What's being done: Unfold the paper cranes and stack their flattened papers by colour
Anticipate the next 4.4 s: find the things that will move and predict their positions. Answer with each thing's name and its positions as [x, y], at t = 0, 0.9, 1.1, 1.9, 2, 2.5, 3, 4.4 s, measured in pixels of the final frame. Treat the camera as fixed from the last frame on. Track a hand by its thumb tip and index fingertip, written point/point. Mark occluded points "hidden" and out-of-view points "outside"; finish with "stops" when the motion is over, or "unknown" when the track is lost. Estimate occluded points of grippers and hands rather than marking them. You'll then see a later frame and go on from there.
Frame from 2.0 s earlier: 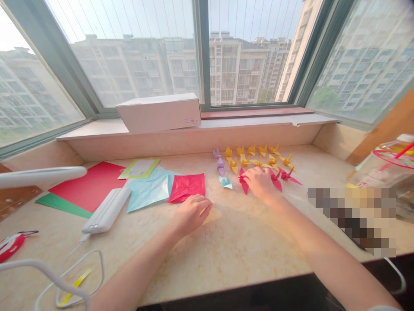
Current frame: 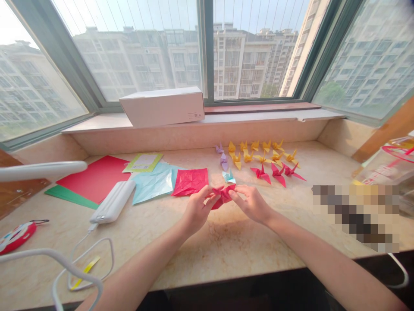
red origami crane paper: [223, 195] [220, 190] [218, 193] [230, 202] [230, 199] [222, 190] [225, 188] [221, 187]
left hand: [220, 195]/[220, 198] [221, 194]/[216, 185] [224, 199]/[219, 192] [228, 209]/[231, 194] [226, 208]/[230, 191] [223, 203]/[221, 200] [220, 197]/[224, 193] [214, 193]/[217, 193]
right hand: [230, 193]/[225, 198] [232, 192]/[233, 195] [230, 195]/[228, 192] [231, 186]/[231, 191] [233, 185]/[232, 190] [225, 199]/[224, 179] [231, 197]/[226, 178] [233, 192]/[231, 191]

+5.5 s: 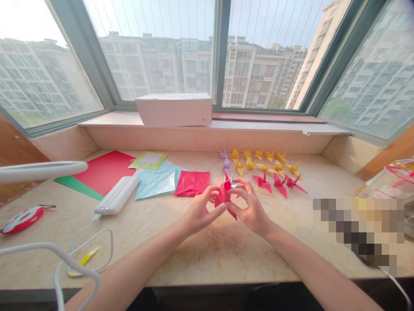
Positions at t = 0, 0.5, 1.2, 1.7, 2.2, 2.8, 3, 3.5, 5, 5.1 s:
red origami crane paper: [224, 194] [224, 192] [224, 189] [221, 185] [227, 191] [225, 200] [227, 203] [230, 197] [225, 204] [224, 201]
left hand: [226, 207]/[224, 193] [223, 199]/[221, 196] [220, 193]/[217, 191] [220, 196]/[219, 191] [216, 198]/[219, 197] [215, 201]/[224, 201] [214, 200]/[221, 205] [211, 184]/[213, 193] [225, 205]/[228, 188] [228, 208]/[227, 183]
right hand: [228, 203]/[226, 194] [227, 204]/[225, 193] [235, 192]/[234, 189] [227, 192]/[226, 192] [237, 187]/[236, 183] [232, 202]/[221, 197] [236, 194]/[228, 191] [236, 193]/[230, 188] [227, 203]/[228, 204] [228, 202]/[230, 203]

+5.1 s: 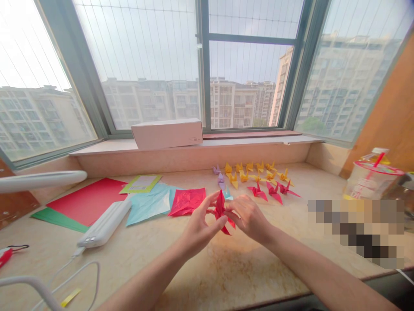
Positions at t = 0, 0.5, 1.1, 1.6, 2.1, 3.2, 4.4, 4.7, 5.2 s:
red origami crane paper: [221, 213] [222, 213] [231, 217] [227, 222] [229, 219] [221, 191] [219, 217] [217, 211] [190, 201]
left hand: [226, 218]/[222, 194] [224, 216]/[226, 208] [221, 215]/[224, 208] [229, 218]/[230, 217] unknown
right hand: [226, 213]/[228, 215] [232, 207]/[231, 208] [236, 197]/[235, 196] [227, 211]/[221, 200] [233, 203]/[235, 182] [237, 193]/[232, 198] [229, 206]/[227, 200] [231, 200]/[235, 206] [261, 188]/[261, 189]

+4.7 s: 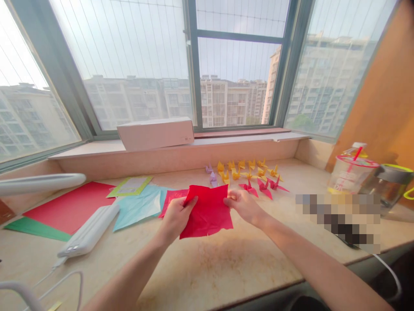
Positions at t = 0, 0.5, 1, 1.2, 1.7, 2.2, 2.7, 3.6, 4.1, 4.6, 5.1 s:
red origami crane paper: [207, 211] [181, 201] [180, 201] [178, 203] stops
red origami crane paper: [249, 188] [249, 188] [244, 189] [233, 183] [188, 212] [191, 211] [191, 214] [198, 217] [201, 211] [197, 211] [195, 208]
left hand: [197, 196]/[196, 211] [174, 191]/[171, 185] [190, 204]/[192, 205] [196, 201]/[198, 196] [218, 214]/[218, 210] [213, 211]/[214, 209] [217, 216]/[217, 215] [215, 211]/[213, 209] [215, 212]/[215, 208] [217, 214]/[213, 205] [213, 211]/[213, 200]
right hand: [222, 199]/[226, 205] [252, 185]/[252, 186] [247, 187]/[248, 186] [243, 186]/[241, 186] [221, 218]/[219, 221] [221, 213]/[220, 209] [224, 206]/[222, 207] [219, 216]/[218, 209] [223, 204]/[220, 209] [219, 206]/[215, 207] [224, 200]/[221, 196]

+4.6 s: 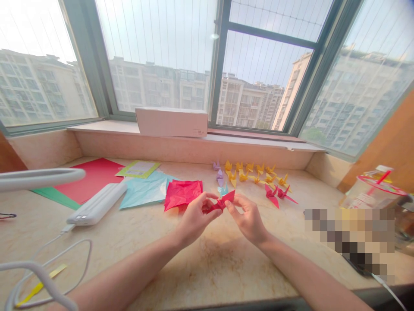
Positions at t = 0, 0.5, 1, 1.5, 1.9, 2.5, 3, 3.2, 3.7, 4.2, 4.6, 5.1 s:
red origami crane paper: [221, 203] [224, 199] [221, 208] [219, 210] [226, 216] [227, 208] [223, 202] [223, 198] [221, 194] [219, 190] [224, 191] [225, 189]
left hand: [224, 211]/[220, 202] [220, 207]/[221, 196] [217, 211]/[223, 209] [214, 212]/[218, 216] [219, 216]/[221, 221] [216, 211]/[221, 212] [212, 207]/[216, 207] [213, 203]/[214, 204] [214, 203]/[209, 213] [212, 200]/[209, 211] [214, 202]/[207, 213] [207, 205]/[216, 198]
right hand: [227, 203]/[223, 204] [233, 198]/[230, 193] [226, 212]/[221, 208] [221, 222]/[220, 215] [230, 204]/[230, 207] [235, 195]/[233, 197] [227, 203]/[224, 200] [230, 200]/[227, 197] [228, 207]/[228, 190] [232, 199]/[228, 190] [241, 194]/[233, 192] [244, 194]/[240, 192]

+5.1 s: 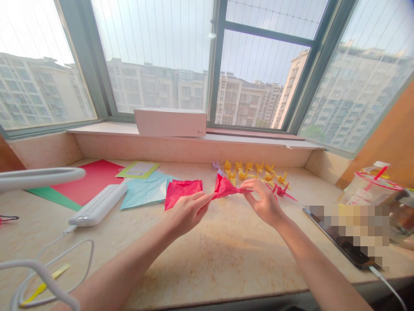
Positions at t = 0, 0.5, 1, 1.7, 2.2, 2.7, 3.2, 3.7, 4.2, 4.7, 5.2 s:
red origami crane paper: [224, 187] [223, 197] [220, 203] [214, 204] [221, 208] [224, 200] [223, 198] [217, 207] [213, 210] [213, 205] [219, 208]
left hand: [207, 203]/[216, 197] [213, 217]/[219, 206] [220, 213]/[215, 212] [211, 194]/[205, 197] [218, 204]/[213, 181] [214, 197]/[211, 176] [215, 200]/[211, 176] [213, 195]/[212, 181] [218, 201]/[217, 186] [218, 201]/[205, 178] [213, 200]/[206, 178]
right hand: [243, 192]/[239, 190] [234, 202]/[231, 201] [231, 212]/[229, 212] [223, 243]/[219, 217] [228, 211]/[223, 213] [235, 200]/[228, 190] [234, 197]/[225, 194] [232, 203]/[226, 208] [231, 216]/[231, 209] [230, 213]/[229, 207] [231, 202]/[227, 201]

